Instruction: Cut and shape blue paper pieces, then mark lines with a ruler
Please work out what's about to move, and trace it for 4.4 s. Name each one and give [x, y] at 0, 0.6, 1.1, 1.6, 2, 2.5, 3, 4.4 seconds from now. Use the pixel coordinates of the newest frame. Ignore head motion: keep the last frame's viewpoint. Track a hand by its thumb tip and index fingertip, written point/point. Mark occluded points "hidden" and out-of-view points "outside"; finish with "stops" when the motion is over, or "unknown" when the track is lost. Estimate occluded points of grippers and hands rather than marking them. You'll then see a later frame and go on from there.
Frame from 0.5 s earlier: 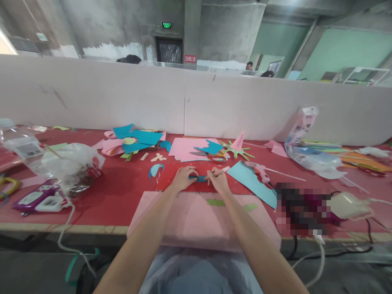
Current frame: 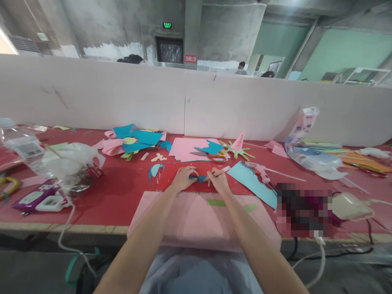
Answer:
right hand: [208, 173]/[212, 178] [209, 172]/[213, 178] [209, 173]/[213, 178] [210, 173]/[214, 178] [211, 173]/[214, 177] [211, 172]/[215, 177] [213, 172]/[216, 177] [216, 171]/[218, 176]

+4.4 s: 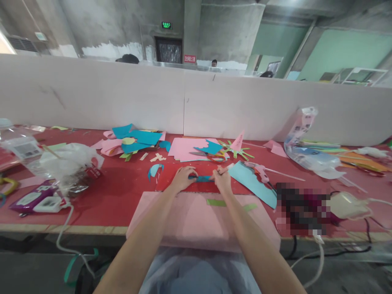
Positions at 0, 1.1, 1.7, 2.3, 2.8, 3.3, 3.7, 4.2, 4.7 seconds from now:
pink and white pen: [224, 170] [220, 178] [224, 177] [219, 172] stops
right hand: [215, 171]/[218, 176] [214, 174]/[210, 168] [218, 167]/[212, 164] [206, 169]/[211, 175] [207, 168]/[213, 176] [208, 170]/[213, 176] [209, 171]/[213, 176] [209, 170]/[214, 176] [209, 167]/[211, 175]

